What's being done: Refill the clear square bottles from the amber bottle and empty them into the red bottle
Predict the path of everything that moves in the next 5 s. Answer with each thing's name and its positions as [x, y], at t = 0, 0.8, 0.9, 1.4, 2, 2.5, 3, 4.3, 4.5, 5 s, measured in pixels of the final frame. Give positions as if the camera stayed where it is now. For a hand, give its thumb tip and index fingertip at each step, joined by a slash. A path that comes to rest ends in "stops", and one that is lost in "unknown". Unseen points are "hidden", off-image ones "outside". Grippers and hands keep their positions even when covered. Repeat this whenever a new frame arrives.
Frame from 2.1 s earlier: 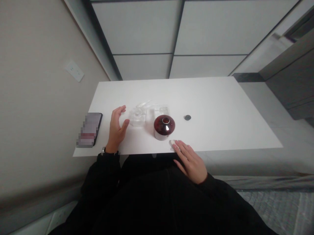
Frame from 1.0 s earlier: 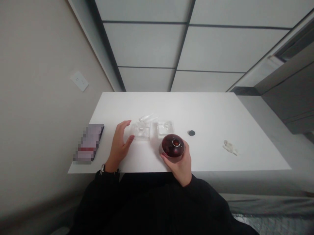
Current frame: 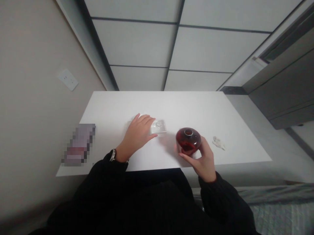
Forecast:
amber red bottle: [188, 142] [183, 147] [184, 147] [195, 141] [239, 117] [183, 141] [170, 146] stops
clear square glass bottle: [158, 127] [160, 134] [161, 134] [157, 135] [156, 143] [152, 140] [149, 137] [157, 140] [159, 140] [161, 140]
left hand: [156, 134]/[156, 121] [160, 141]/[161, 126] [160, 142]/[161, 127] [157, 142]/[154, 122] [159, 146]/[155, 126] [154, 146]/[148, 127] [153, 144]/[151, 127] [155, 146]/[162, 131] stops
right hand: [178, 152]/[190, 134] [172, 156]/[184, 137] [172, 156]/[184, 137] [186, 154]/[190, 129] [228, 142]/[216, 103] [176, 154]/[176, 128] [164, 158]/[166, 133] [173, 148]/[172, 136] stops

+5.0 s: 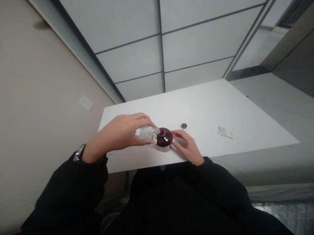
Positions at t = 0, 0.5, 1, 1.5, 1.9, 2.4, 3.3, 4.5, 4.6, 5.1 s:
left hand: [150, 141]/[154, 130] [151, 141]/[155, 130] [150, 141]/[154, 130] [150, 141]/[154, 130] [150, 141]/[154, 130] [151, 140]/[154, 124] stops
right hand: [170, 142]/[170, 133] [170, 142]/[170, 133] [181, 133]/[175, 136] [184, 132]/[185, 144] stops

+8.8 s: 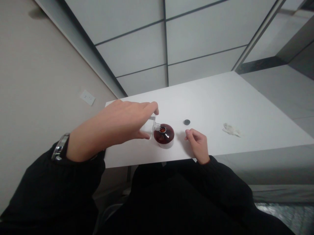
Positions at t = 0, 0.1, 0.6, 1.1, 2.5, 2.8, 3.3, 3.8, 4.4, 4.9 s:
clear square glass bottle: [149, 127] [149, 126] [150, 126] [151, 126] [155, 127] [156, 128] [157, 130] [159, 131] [163, 133] hidden
left hand: [147, 134]/[153, 115] [147, 134]/[153, 115] [147, 134]/[154, 115] [148, 133]/[154, 116] [147, 131]/[153, 120] [147, 131]/[153, 121] [151, 131]/[155, 122] [155, 129]/[157, 124] [154, 126]/[157, 124] [159, 126]/[162, 125]

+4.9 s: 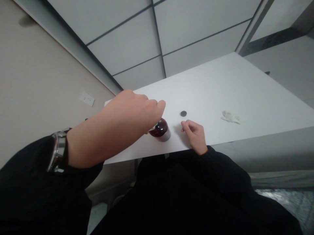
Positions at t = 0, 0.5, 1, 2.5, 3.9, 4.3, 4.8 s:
clear square glass bottle: hidden hidden hidden hidden [143, 120] [140, 120] [142, 108]
left hand: [147, 120]/[150, 119] [148, 119]/[152, 119] [156, 119]/[154, 121] [156, 125]/[156, 122] [140, 130]/[147, 112] [141, 130]/[144, 109] [141, 115]/[136, 96]
right hand: [181, 122]/[183, 134] [182, 121]/[184, 134] [182, 121]/[184, 133] [183, 123]/[197, 136] [182, 123]/[195, 134] stops

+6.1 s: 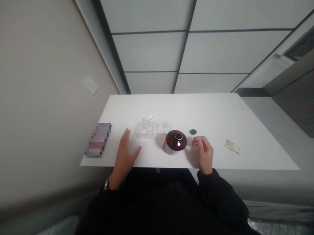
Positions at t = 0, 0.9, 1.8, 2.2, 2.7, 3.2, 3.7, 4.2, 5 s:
amber red bottle: [175, 142] [175, 142] [175, 142] [175, 142] [174, 143] [178, 140] [192, 149] [187, 148] [186, 146]
clear square glass bottle: [144, 131] [144, 131] [144, 131] [144, 131] [144, 132] [150, 147] [164, 148] stops
left hand: [138, 145]/[129, 130] [142, 147]/[138, 136] [141, 147]/[140, 138] [141, 147]/[138, 135] [147, 136]/[145, 125] [152, 154]/[150, 141] [168, 156]/[166, 142] [169, 157]/[163, 140] [169, 158]/[163, 137]
right hand: [197, 138]/[193, 145] [180, 150]/[181, 141] [178, 150]/[180, 141] [175, 153]/[179, 138] [162, 150]/[178, 132] [167, 145]/[181, 131] [186, 157]/[193, 137] [187, 155]/[188, 135] [190, 152]/[185, 133]

